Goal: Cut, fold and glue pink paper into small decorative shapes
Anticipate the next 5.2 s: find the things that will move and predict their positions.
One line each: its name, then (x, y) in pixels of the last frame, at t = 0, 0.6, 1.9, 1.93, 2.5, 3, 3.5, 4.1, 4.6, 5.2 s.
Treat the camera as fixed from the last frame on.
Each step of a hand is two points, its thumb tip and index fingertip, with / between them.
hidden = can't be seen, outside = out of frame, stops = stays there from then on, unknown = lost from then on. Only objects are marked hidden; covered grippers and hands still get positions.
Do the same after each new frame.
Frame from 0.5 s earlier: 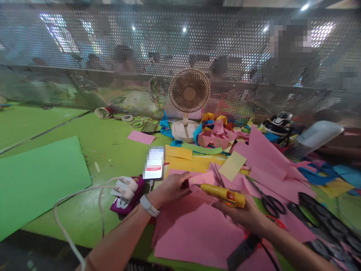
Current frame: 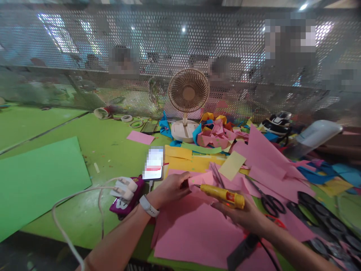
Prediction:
yellow hot glue gun: (226, 197) (226, 197) (317, 224) (317, 225) (318, 229) stops
metal tweezers: (218, 177) (218, 177) (218, 177) (218, 177) (217, 176) (231, 154) (216, 156) (209, 155) stops
left hand: (193, 189)/(191, 186) (195, 189)/(189, 188) (181, 187)/(188, 178) (180, 187)/(188, 177) (178, 184)/(184, 177) (179, 185)/(185, 181) stops
right hand: (213, 204)/(217, 208) (212, 204)/(216, 208) (325, 238)/(332, 219) (325, 236)/(330, 219) (219, 187)/(228, 190) (225, 155)/(222, 153) (207, 156)/(207, 159) (200, 154)/(199, 155) stops

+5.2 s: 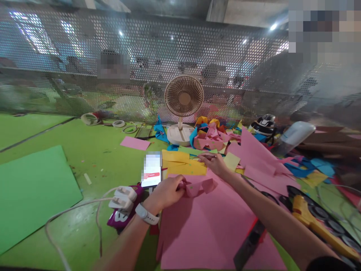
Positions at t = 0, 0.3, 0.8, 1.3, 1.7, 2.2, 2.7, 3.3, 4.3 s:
metal tweezers: (208, 157) (207, 156) (212, 154) (211, 154) (215, 158) (207, 163) (209, 160) (214, 159) (216, 170)
left hand: (183, 189)/(186, 184) (183, 189)/(186, 184) (183, 189)/(186, 184) (180, 189)/(185, 183) (187, 175)/(187, 172) (188, 178)/(187, 176) (188, 179)/(188, 177) (187, 176)/(187, 175) (190, 176)/(189, 180)
right hand: (200, 157)/(199, 158) (200, 155)/(200, 160) (203, 152)/(201, 153) (207, 151)/(206, 152) (209, 155)/(205, 156) (200, 164)/(198, 164) (202, 160)/(200, 163) (207, 156)/(204, 159) (211, 167)/(206, 168)

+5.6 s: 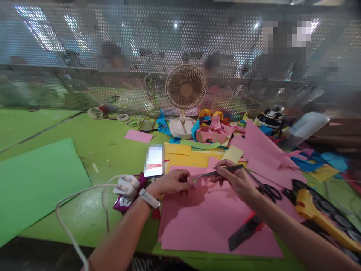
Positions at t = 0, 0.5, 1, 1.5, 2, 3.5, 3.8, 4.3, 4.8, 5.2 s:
yellow hot glue gun: (313, 212) (313, 212) (313, 212) (313, 212) (313, 212) (313, 212) (313, 212) (313, 212) (313, 212) (307, 206)
scalloped pink paper cutout: (203, 181) (203, 183) (203, 183) (204, 184) (204, 184) (204, 177) (203, 176) (203, 173) (193, 163) (191, 161)
metal tweezers: (221, 172) (221, 173) (221, 174) (221, 174) (222, 174) (219, 176) (221, 175) (224, 166) (226, 178) (226, 178)
left hand: (196, 188)/(192, 186) (197, 189)/(195, 187) (197, 190)/(195, 188) (198, 192)/(195, 189) (199, 189)/(195, 191) (195, 170)/(191, 184) (192, 165)/(191, 169) (192, 166)/(190, 168) (183, 159)/(180, 160) (180, 157)/(176, 157)
right hand: (217, 168)/(218, 169) (218, 170)/(219, 171) (218, 170)/(219, 172) (219, 170)/(219, 172) (219, 171)/(218, 173) (211, 178)/(206, 175) (213, 174)/(209, 172) (219, 169)/(212, 165) (259, 188)/(245, 179) (322, 224)/(316, 213)

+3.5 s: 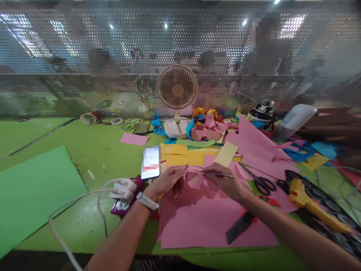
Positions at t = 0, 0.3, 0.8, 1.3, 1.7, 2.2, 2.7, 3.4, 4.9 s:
yellow hot glue gun: (307, 201) (307, 201) (307, 201) (307, 201) (300, 195) (294, 190) (283, 181) (209, 176) (209, 175)
scalloped pink paper cutout: (199, 175) (198, 174) (198, 172) (188, 162) (185, 161) (182, 157) (182, 158) (185, 159) (187, 159)
metal tweezers: (213, 173) (216, 171) (218, 163) (221, 174) stops
left hand: (190, 169)/(187, 183) (186, 164)/(186, 169) (187, 165)/(185, 167) (177, 159)/(175, 161) (174, 158)/(170, 158) (167, 155)/(166, 154) (173, 158)/(170, 158) (177, 160)/(174, 159) (177, 160)/(175, 159)
right hand: (206, 175)/(202, 173) (207, 172)/(204, 170) (214, 166)/(207, 163) (254, 182)/(240, 174) (315, 211)/(310, 201) unknown

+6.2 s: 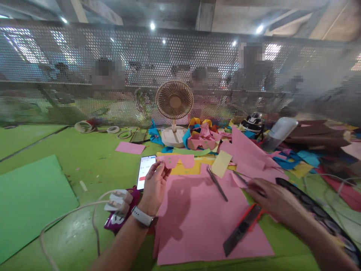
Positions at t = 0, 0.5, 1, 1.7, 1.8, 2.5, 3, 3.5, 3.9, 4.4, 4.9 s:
scalloped pink paper cutout: (177, 161) (174, 159) (173, 159) (172, 160) (173, 160) (173, 160) (173, 160) (173, 161) (174, 161) (173, 164) (180, 168)
metal tweezers: (217, 184) (219, 171) (211, 156) (203, 161) (203, 161) (203, 159) (201, 161) (204, 159) (205, 158) (207, 160) (207, 164)
red and black utility knife: (243, 228) (243, 228) (243, 228) (242, 233) (243, 233) (246, 232) (246, 233) (246, 233) (246, 233) (242, 230) (234, 220)
left hand: (165, 164)/(162, 163) (161, 163)/(158, 161) (160, 163)/(157, 161) (160, 162)/(157, 162) (160, 162)/(157, 161) (161, 163)/(158, 162) (161, 163)/(158, 162) (162, 163)/(159, 162) (162, 163)/(159, 162) (164, 165)/(161, 166) (173, 169)/(170, 169)
right hand: (249, 191)/(250, 190) (222, 178)/(218, 169) (209, 157)/(207, 162) (197, 161)/(195, 161) (196, 161)/(194, 161) (196, 159)/(194, 162) (195, 162)/(193, 163) (196, 159)/(194, 163) (198, 158)/(196, 162) (202, 157)/(201, 162) (204, 162)/(201, 166)

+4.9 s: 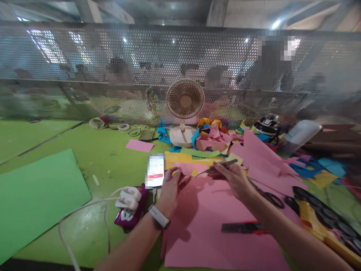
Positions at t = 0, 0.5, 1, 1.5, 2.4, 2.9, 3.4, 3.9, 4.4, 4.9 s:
scalloped pink paper cutout: (189, 169) (191, 173) (191, 173) (191, 173) (191, 170) (184, 175) (191, 177) (188, 173) (190, 176) (191, 176)
metal tweezers: (219, 166) (213, 174) (213, 174) (216, 174) (216, 174) (216, 172) (219, 169) (217, 170) (219, 172) (220, 173)
left hand: (183, 169)/(178, 169) (187, 173)/(183, 173) (187, 172)/(185, 172) (186, 172)/(184, 173) (188, 173)/(182, 169) (183, 175)/(176, 163) (187, 174)/(189, 172) (194, 178)/(195, 181) (198, 186)/(200, 190) (198, 192)/(201, 197)
right hand: (215, 164)/(211, 168) (208, 173)/(203, 177) (209, 173)/(205, 174) (212, 173)/(207, 172) (211, 173)/(207, 174) (212, 170)/(208, 169) (217, 166)/(211, 168) (217, 167)/(210, 167) (217, 169)/(211, 172) (218, 171)/(213, 175)

